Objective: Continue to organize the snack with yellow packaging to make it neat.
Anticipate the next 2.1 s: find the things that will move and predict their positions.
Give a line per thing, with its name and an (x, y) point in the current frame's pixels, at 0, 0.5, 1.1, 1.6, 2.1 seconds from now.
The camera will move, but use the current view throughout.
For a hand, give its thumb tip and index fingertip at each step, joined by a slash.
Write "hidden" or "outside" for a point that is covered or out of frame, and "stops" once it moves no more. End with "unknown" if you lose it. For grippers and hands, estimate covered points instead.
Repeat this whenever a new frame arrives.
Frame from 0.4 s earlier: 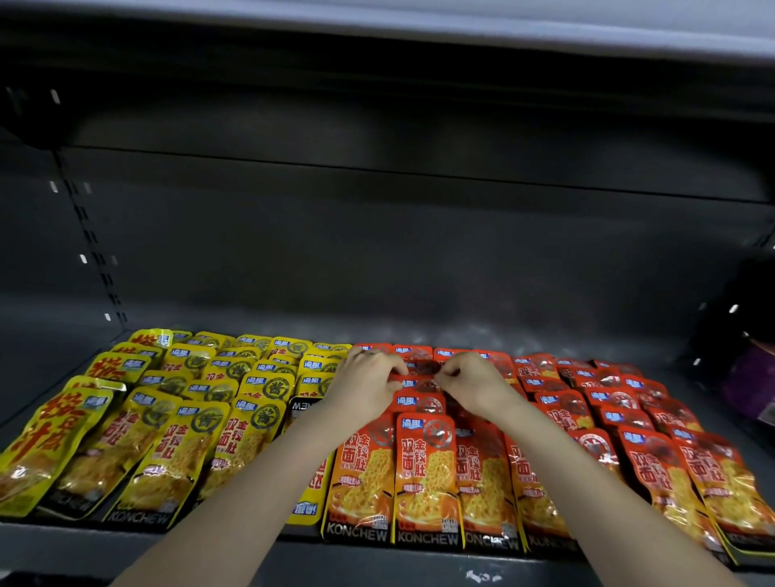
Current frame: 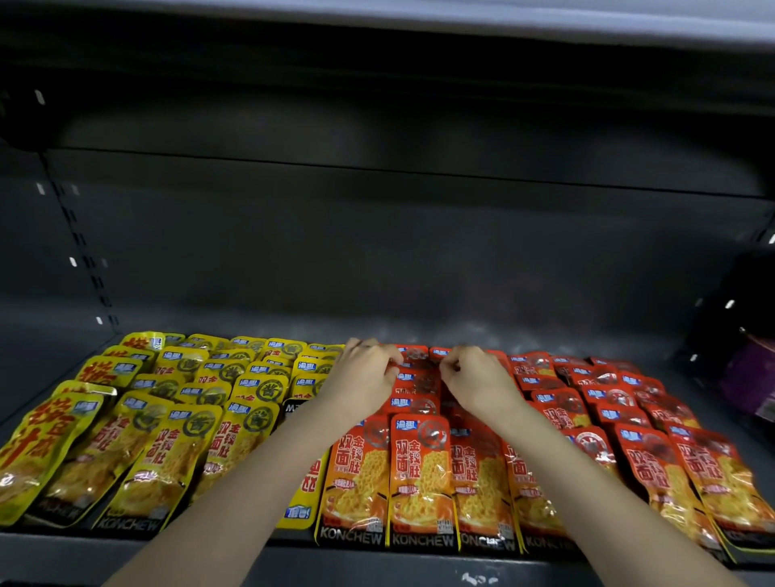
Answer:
yellow snack packet: (305, 474) (305, 474) (305, 474) (283, 489) (274, 492)
left hand: (396, 360)/(403, 348) (408, 414)/(414, 390) (341, 406)/(345, 381) (326, 417)/(345, 384) (324, 426)/(338, 389)
right hand: (446, 362)/(442, 377) (432, 410)/(430, 412) (370, 405)/(370, 395) (341, 416)/(353, 404) (334, 404)/(340, 397)

